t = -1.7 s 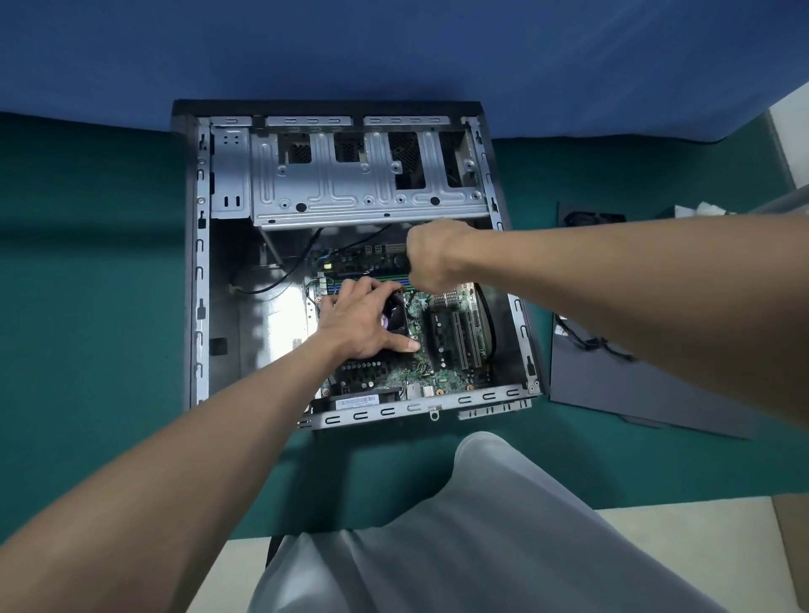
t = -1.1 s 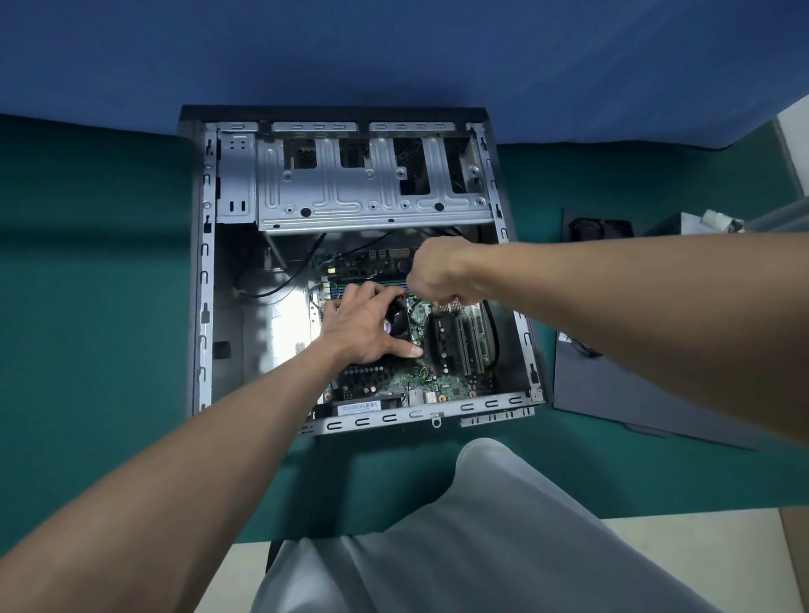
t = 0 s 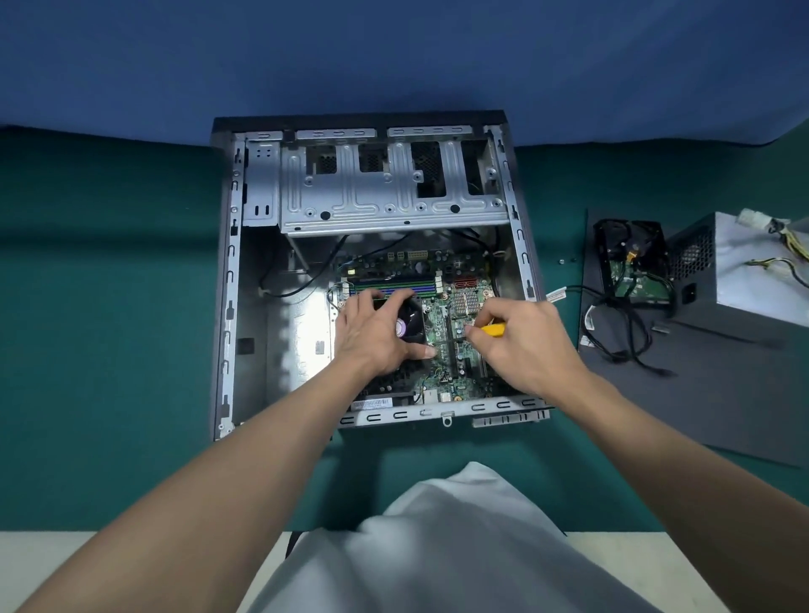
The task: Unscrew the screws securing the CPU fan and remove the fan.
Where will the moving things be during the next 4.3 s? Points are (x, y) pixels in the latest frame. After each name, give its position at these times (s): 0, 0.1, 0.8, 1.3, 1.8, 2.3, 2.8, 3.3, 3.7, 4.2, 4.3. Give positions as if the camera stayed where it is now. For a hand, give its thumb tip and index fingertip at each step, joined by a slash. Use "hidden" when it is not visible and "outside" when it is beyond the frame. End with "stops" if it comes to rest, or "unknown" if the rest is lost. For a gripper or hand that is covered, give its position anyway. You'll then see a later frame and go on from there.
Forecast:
yellow-handled screwdriver: (490, 330) (489, 331) (475, 331) (464, 331) (453, 331) (435, 334) (443, 335) (438, 325) (435, 335) (457, 331) (440, 335)
right hand: (463, 325)/(479, 338) (465, 327)/(478, 338) (460, 321)/(479, 335) (440, 330)/(457, 338) (458, 312)/(461, 327) (440, 325)/(446, 327) (445, 311)/(451, 318) (437, 308)/(444, 326) (440, 313)/(456, 320) (457, 321)/(454, 332) (452, 318)/(455, 326)

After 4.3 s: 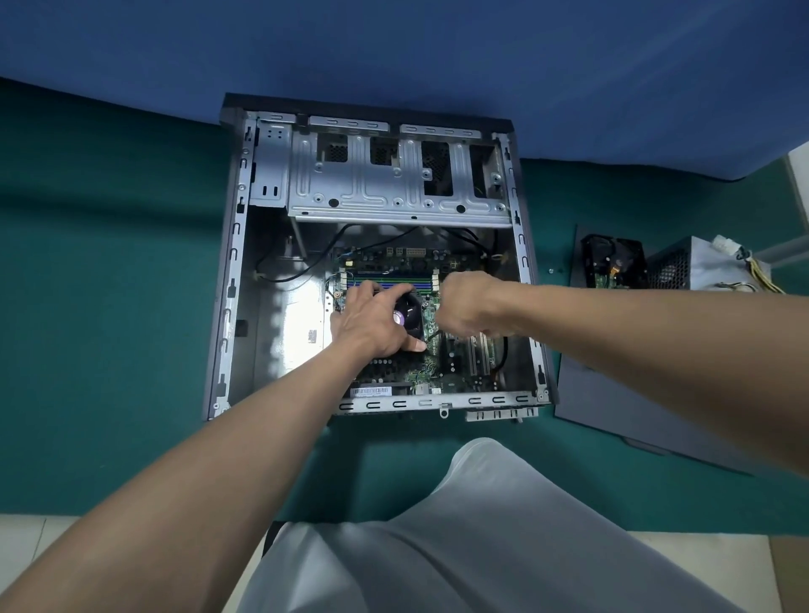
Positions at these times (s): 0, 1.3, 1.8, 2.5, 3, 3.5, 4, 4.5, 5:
left hand: (424, 342)/(408, 280) (425, 342)/(409, 280) (422, 341)/(408, 278) (427, 343)/(407, 280) (426, 342)/(409, 280) (409, 333)/(410, 281) (427, 343)/(409, 281) stops
right hand: (454, 314)/(457, 321) (417, 316)/(450, 321) (434, 320)/(451, 323) (456, 319)/(458, 327) (443, 307)/(452, 318) (422, 331)/(441, 333) (457, 325)/(457, 332) (418, 317)/(442, 322) (457, 326)/(476, 332)

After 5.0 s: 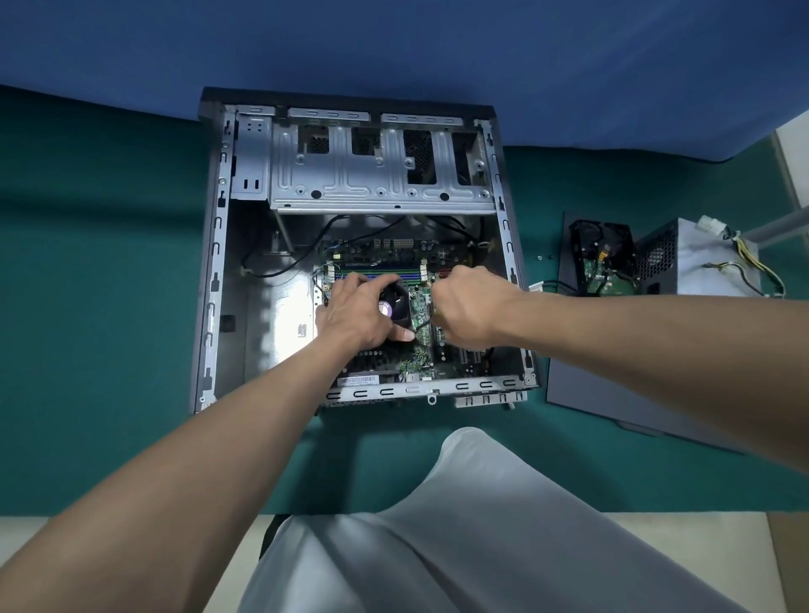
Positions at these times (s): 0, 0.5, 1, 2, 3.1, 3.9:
right hand: (443, 313)/(461, 317) (416, 296)/(436, 307) (421, 311)/(431, 315) (408, 320)/(432, 326) (433, 298)/(435, 308) (420, 299)/(436, 308)

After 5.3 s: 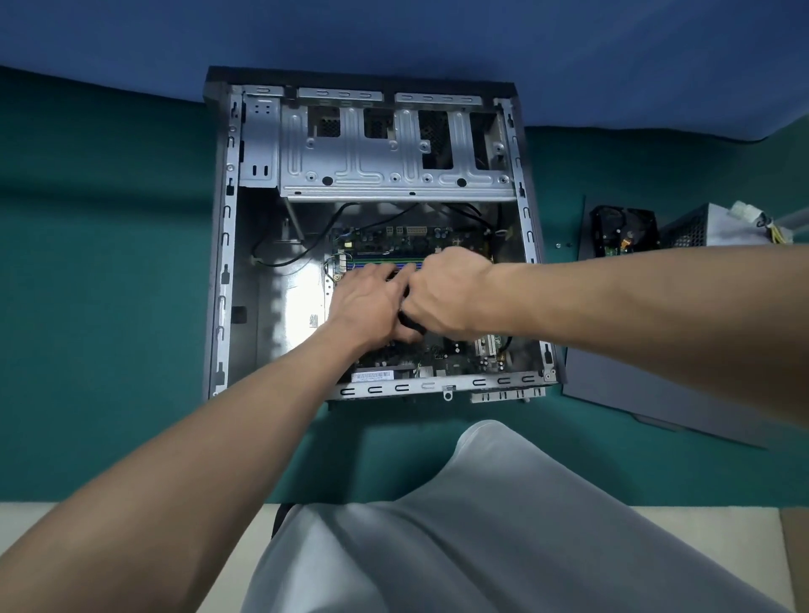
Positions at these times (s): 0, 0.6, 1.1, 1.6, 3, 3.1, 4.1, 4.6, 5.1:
yellow-handled screwdriver: hidden (446, 304) (444, 304) (441, 316) (446, 310) (437, 321) (438, 318) (443, 311) (448, 305)
left hand: (418, 332)/(407, 270) (423, 336)/(412, 263) (425, 334)/(410, 266) (428, 332)/(414, 264) (428, 331)/(410, 259) (427, 330)/(412, 262) (427, 332)/(408, 268) (414, 334)/(390, 304) (417, 334)/(396, 274)
right hand: (418, 310)/(426, 304) (450, 275)/(459, 290) (450, 289)/(461, 298) (440, 295)/(441, 297) (447, 291)/(452, 304) (437, 304)/(448, 307) (442, 297)/(449, 299) (432, 304)/(428, 296) (448, 283)/(456, 295)

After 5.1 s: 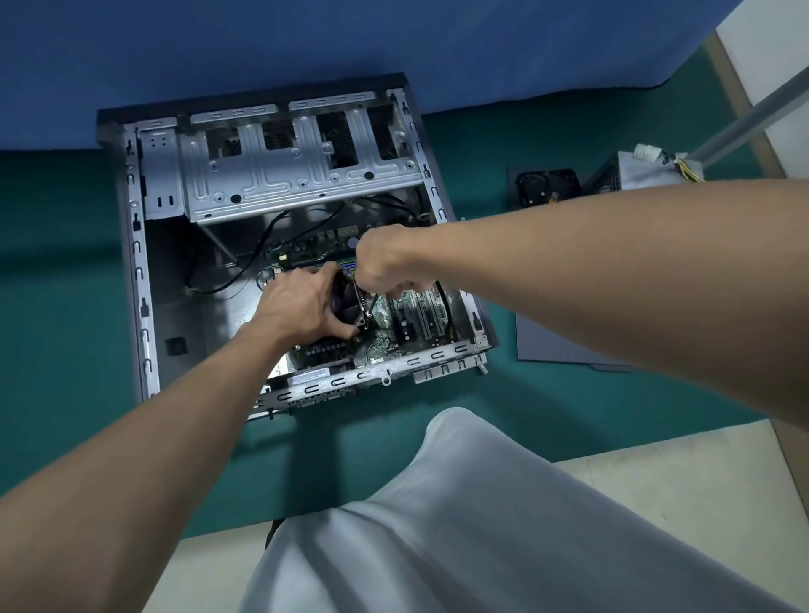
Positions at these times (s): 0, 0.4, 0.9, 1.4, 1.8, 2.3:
yellow-handled screwdriver: (377, 294) (373, 301) (367, 309) (376, 296) (384, 262) (395, 216)
left hand: (359, 329)/(330, 276) (368, 330)/(341, 268) (372, 326)/(343, 258) (372, 326)/(342, 255) (372, 327)/(343, 263) (369, 326)/(364, 256)
right hand: (370, 273)/(384, 283) (350, 300)/(354, 300) (369, 281)/(369, 281) (369, 273)/(374, 283) (346, 316)/(365, 311) (385, 221)/(395, 215)

